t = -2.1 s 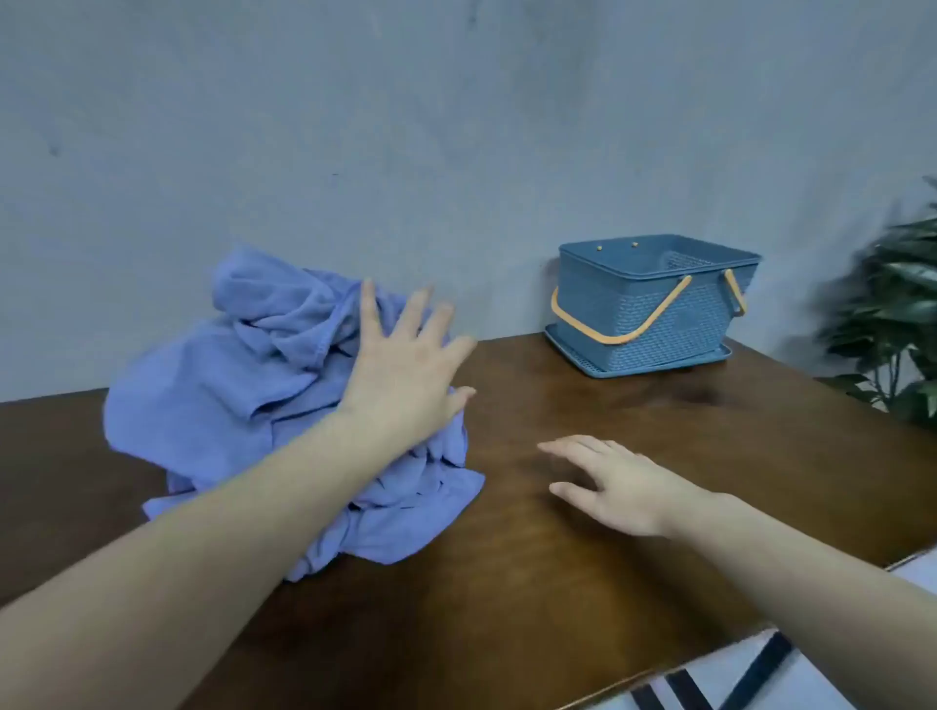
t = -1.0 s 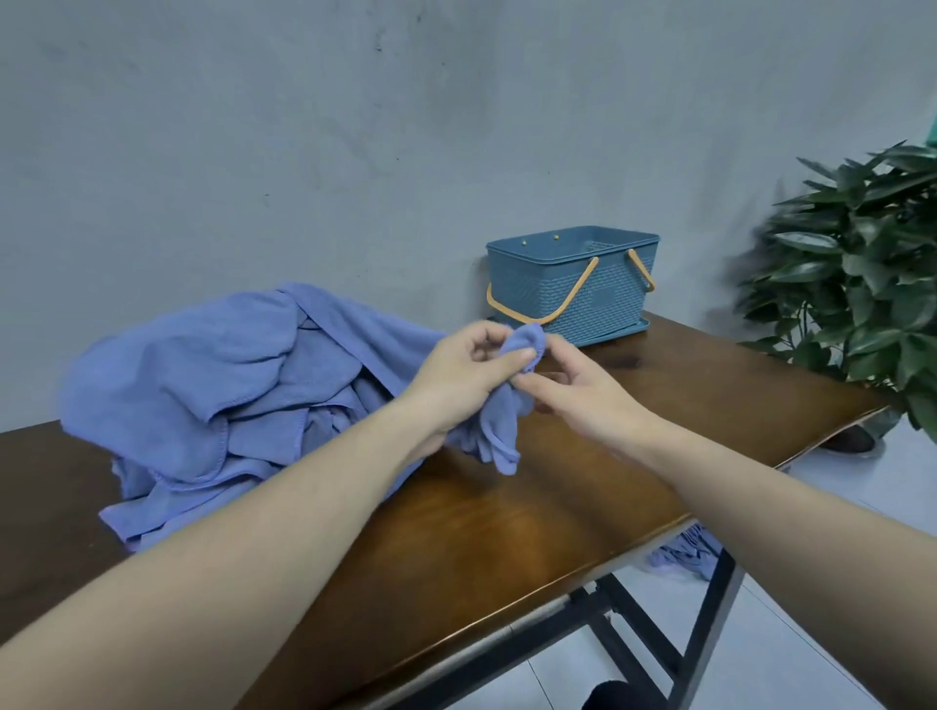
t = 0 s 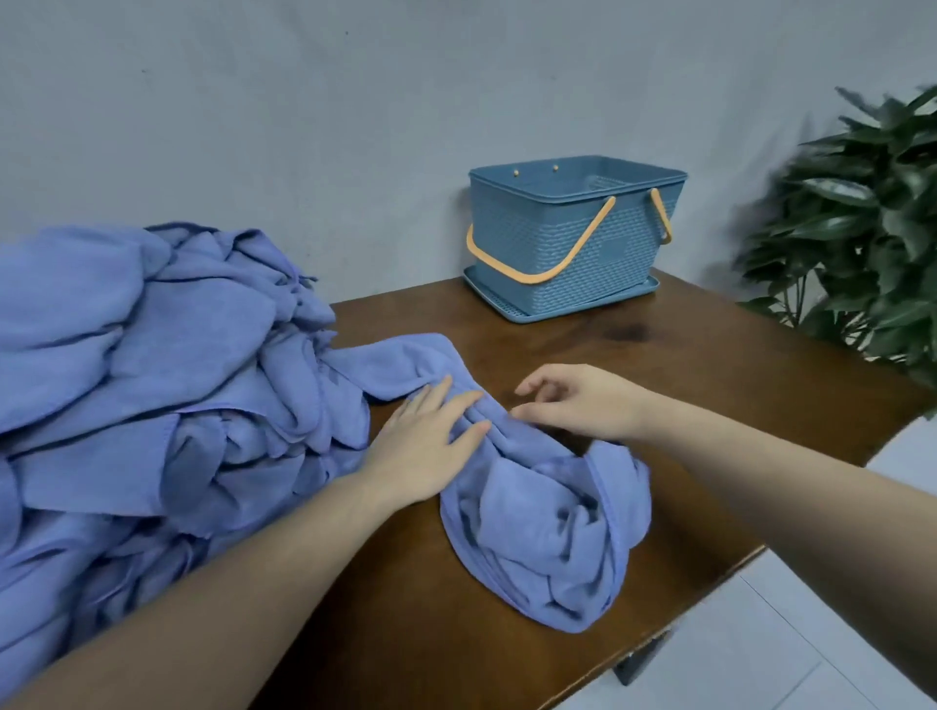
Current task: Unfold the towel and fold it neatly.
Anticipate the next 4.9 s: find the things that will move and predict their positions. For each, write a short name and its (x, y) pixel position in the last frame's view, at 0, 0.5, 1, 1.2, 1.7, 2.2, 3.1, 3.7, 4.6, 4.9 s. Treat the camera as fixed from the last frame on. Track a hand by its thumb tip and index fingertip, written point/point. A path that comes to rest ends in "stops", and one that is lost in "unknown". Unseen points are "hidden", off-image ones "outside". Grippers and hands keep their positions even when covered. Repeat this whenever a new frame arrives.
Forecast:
blue towel: (520, 490) (523, 460) (520, 457) (517, 459) (523, 462) (523, 464) (519, 446) (516, 436) (528, 473) (525, 491)
left hand: (482, 420)/(479, 386) (458, 398)/(456, 382) (465, 383)/(427, 416) (463, 377)/(442, 372) (479, 387)/(487, 356) (460, 380)/(452, 386) (473, 391)/(461, 356) (481, 378)/(478, 380) (534, 568)/(523, 522) (626, 562)/(603, 496)
right hand: (511, 414)/(520, 401) (539, 384)/(560, 379) (525, 355)/(517, 346) (526, 372)/(523, 363) (486, 407)/(474, 400) (488, 363)/(485, 336) (538, 339)/(515, 330) (545, 366)/(532, 351) (633, 521)/(644, 515) (576, 506)/(581, 500)

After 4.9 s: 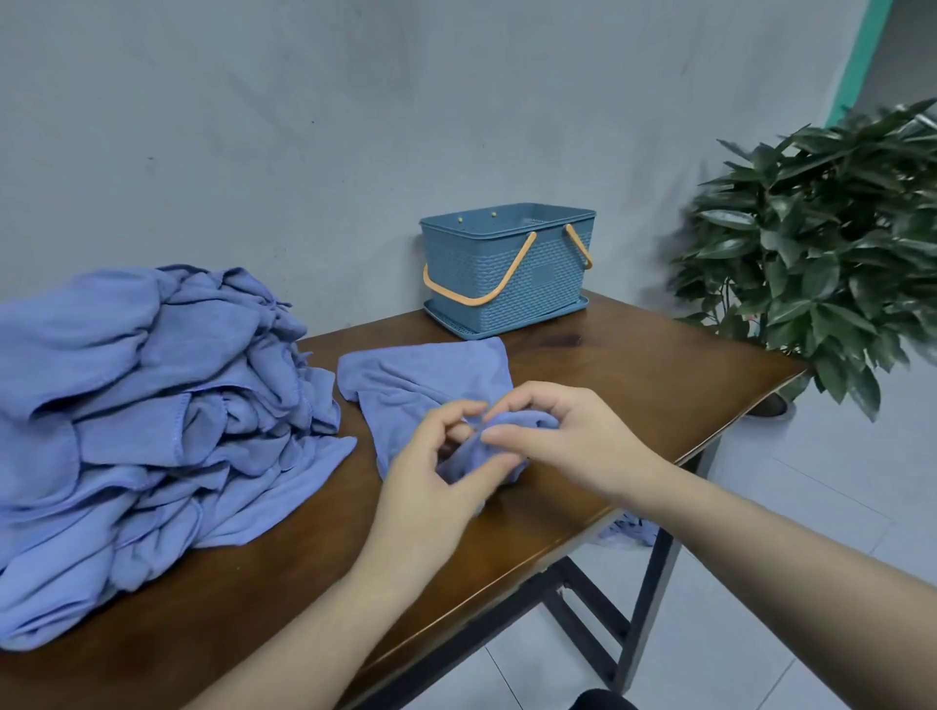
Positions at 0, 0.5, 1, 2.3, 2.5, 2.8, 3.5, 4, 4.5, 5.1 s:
blue towel: (439, 407) (443, 429) (478, 455) (514, 502) (506, 495) (491, 464) (473, 443) (478, 445) (471, 423) (462, 415)
left hand: (518, 459)/(498, 415) (396, 390)/(396, 408) (445, 425)/(453, 432) (371, 423)/(363, 436) (376, 404)/(366, 419) (368, 373)/(365, 385) (358, 364)/(355, 363) (377, 370)/(366, 361) (469, 408)/(464, 421) (458, 484)/(469, 482)
right hand: (488, 434)/(490, 427) (485, 451)/(502, 439) (495, 406)/(498, 402) (599, 447)/(592, 457) (602, 423)/(576, 404) (541, 376)/(538, 388) (507, 356)/(508, 356) (508, 349)/(511, 340) (546, 385)/(541, 375) (589, 424)/(581, 407)

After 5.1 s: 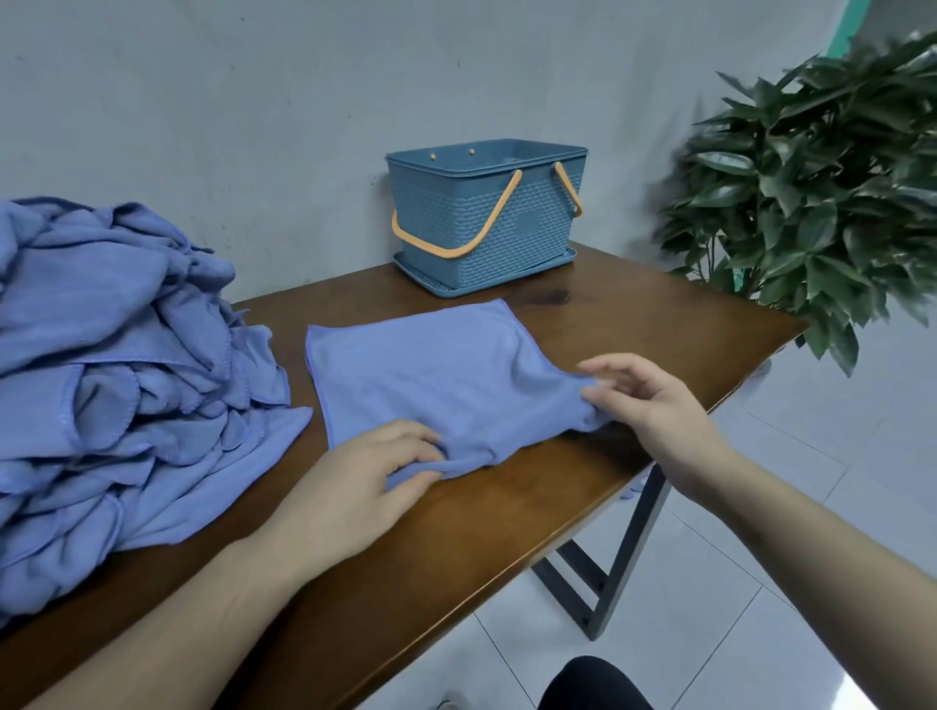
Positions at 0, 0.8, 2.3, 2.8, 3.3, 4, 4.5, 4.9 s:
blue towel: (439, 388) (459, 410) (463, 450) (468, 446) (467, 456) (437, 403) stops
left hand: (437, 469)/(449, 466) (350, 512)/(344, 481) (329, 590)/(340, 528) (321, 501)/(325, 486) (280, 445)/(315, 464) (320, 362)/(332, 362) (369, 461)/(370, 441) (362, 470)/(382, 434)
right hand: (587, 395)/(579, 376) (614, 442)/(600, 433) (642, 532)/(612, 469) (642, 428)/(630, 418) (615, 397)/(601, 385) (508, 316)/(499, 310) (565, 363)/(555, 356) (559, 413)/(553, 394)

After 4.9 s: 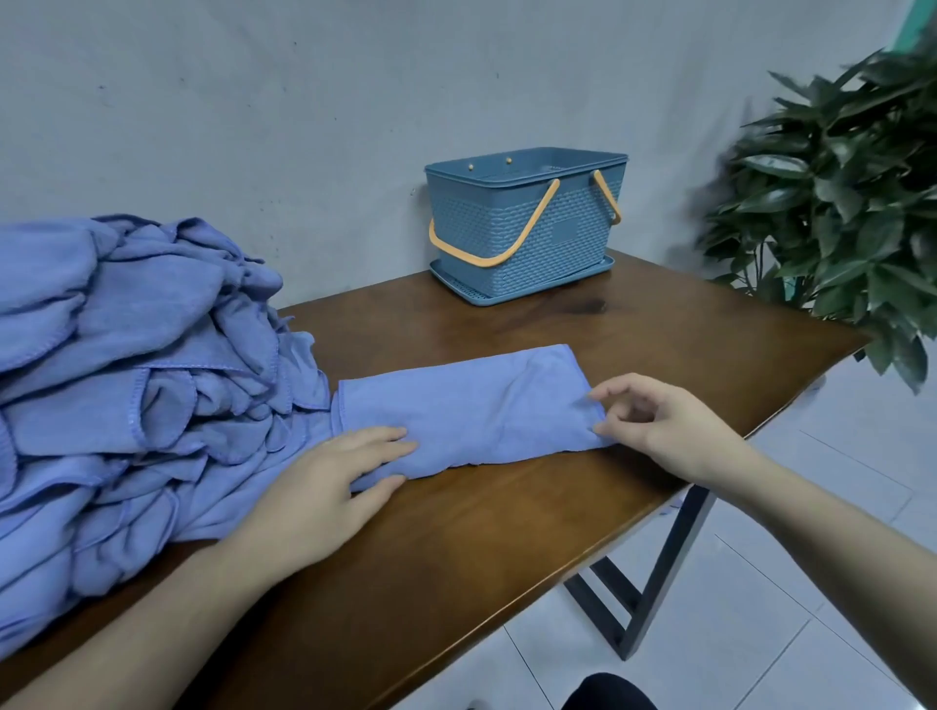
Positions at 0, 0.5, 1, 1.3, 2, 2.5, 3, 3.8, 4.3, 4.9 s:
blue towel: (468, 410) (473, 413) (469, 421) (469, 422) (453, 450) (395, 447) (398, 438) (396, 449) (500, 393) (629, 306)
left hand: (397, 477)/(417, 441) (391, 500)/(407, 444) (383, 470)/(381, 475) (391, 491)/(411, 451) (409, 335)/(418, 339) (434, 380)/(434, 352) (366, 385)/(372, 321) (369, 436)/(366, 412) (470, 400)/(476, 378) (583, 322)/(593, 315)
right hand: (594, 427)/(589, 407) (610, 465)/(578, 412) (621, 426)/(602, 427) (634, 411)/(607, 416) (492, 391)/(466, 374) (407, 478)/(377, 454) (447, 497)/(415, 413) (442, 437)/(428, 425) (551, 377)/(514, 367) (602, 356)/(597, 318)

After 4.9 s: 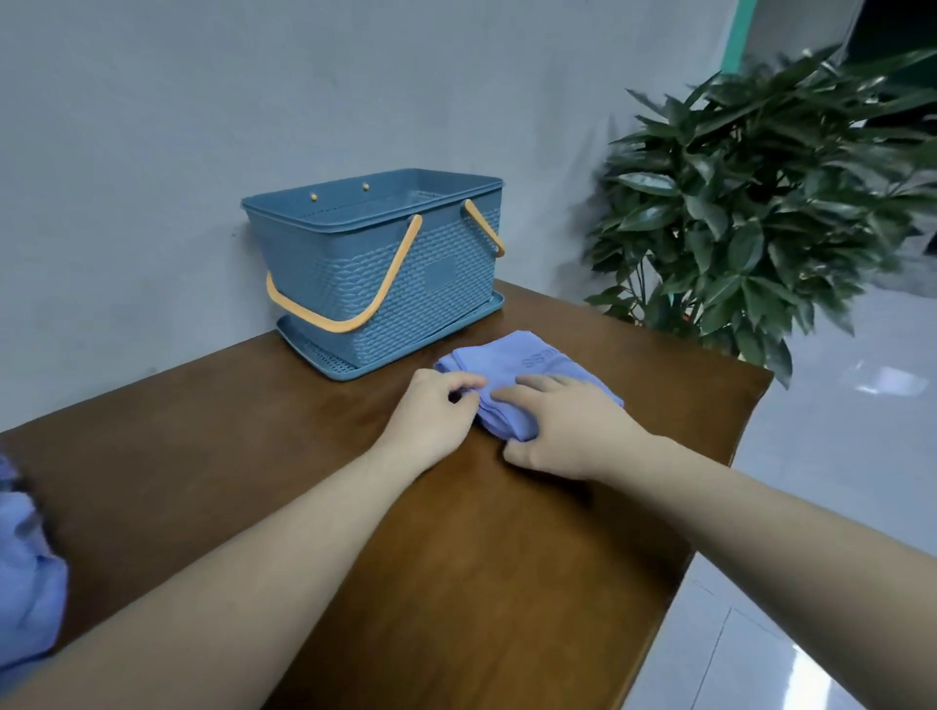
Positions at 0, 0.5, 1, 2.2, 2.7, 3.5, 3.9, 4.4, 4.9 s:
blue towel: (524, 378) (534, 317) (539, 312) (556, 318) stops
blue towel: hidden hidden hidden outside hidden (59, 612) (319, 602) (382, 623) (465, 526)
left hand: (473, 393)/(485, 381) (523, 347)/(524, 323) (528, 354)/(522, 326) outside outside (10, 706)/outside (128, 574)/(214, 511) (310, 633)/(291, 542) (250, 611)/(221, 510)
right hand: (500, 444)/(489, 388) (536, 350)/(538, 331) (545, 348)/(544, 334) (6, 637)/outside outside (320, 388)/(325, 418) (466, 453)/(440, 426) (353, 592)/(299, 514) (476, 461)/(471, 458)

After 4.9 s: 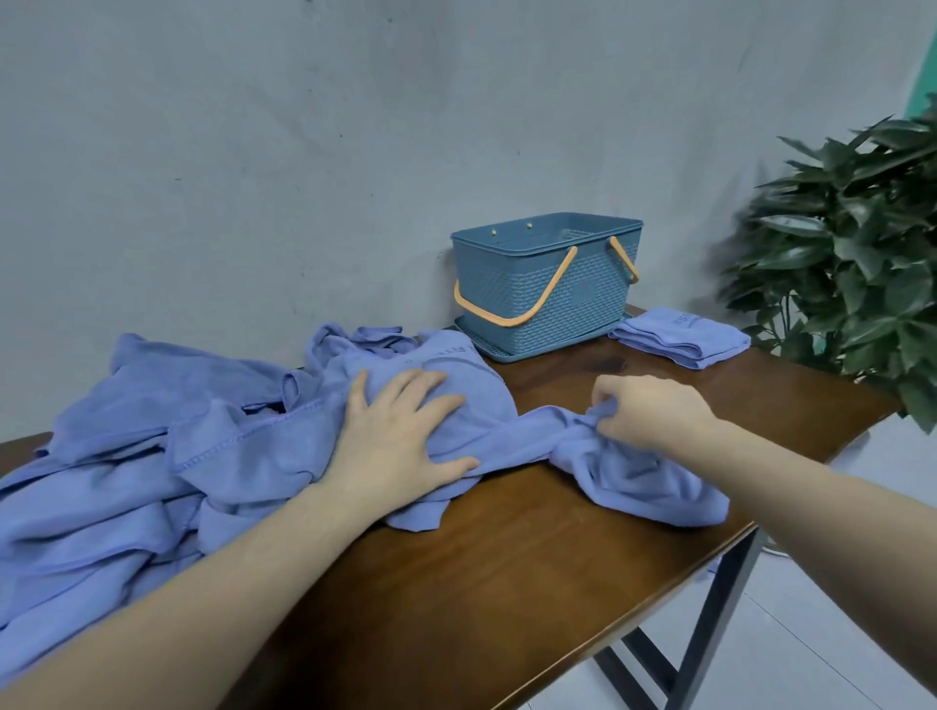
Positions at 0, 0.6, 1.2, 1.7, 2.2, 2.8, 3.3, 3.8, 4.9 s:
blue towel: (593, 454) (627, 471) (649, 475) (601, 475) (593, 485) (596, 488) (604, 484) (621, 474) (566, 485)
pile of blue towels: (220, 468) (220, 468) (279, 459) (259, 464) stops
left hand: (470, 458)/(452, 407) (590, 392)/(584, 385) (471, 436)/(510, 391) (426, 405)/(438, 387) (491, 406)/(502, 428) (489, 369)/(486, 417) (493, 435)/(489, 417) (551, 399)/(547, 400) (531, 530)/(537, 503)
right hand: (605, 413)/(601, 411) (567, 422)/(577, 412) (620, 401)/(634, 370) (524, 425)/(528, 428) (498, 413)/(495, 391) (526, 432)/(507, 409) (564, 396)/(571, 391) (560, 397)/(591, 394) (570, 526)/(573, 479)

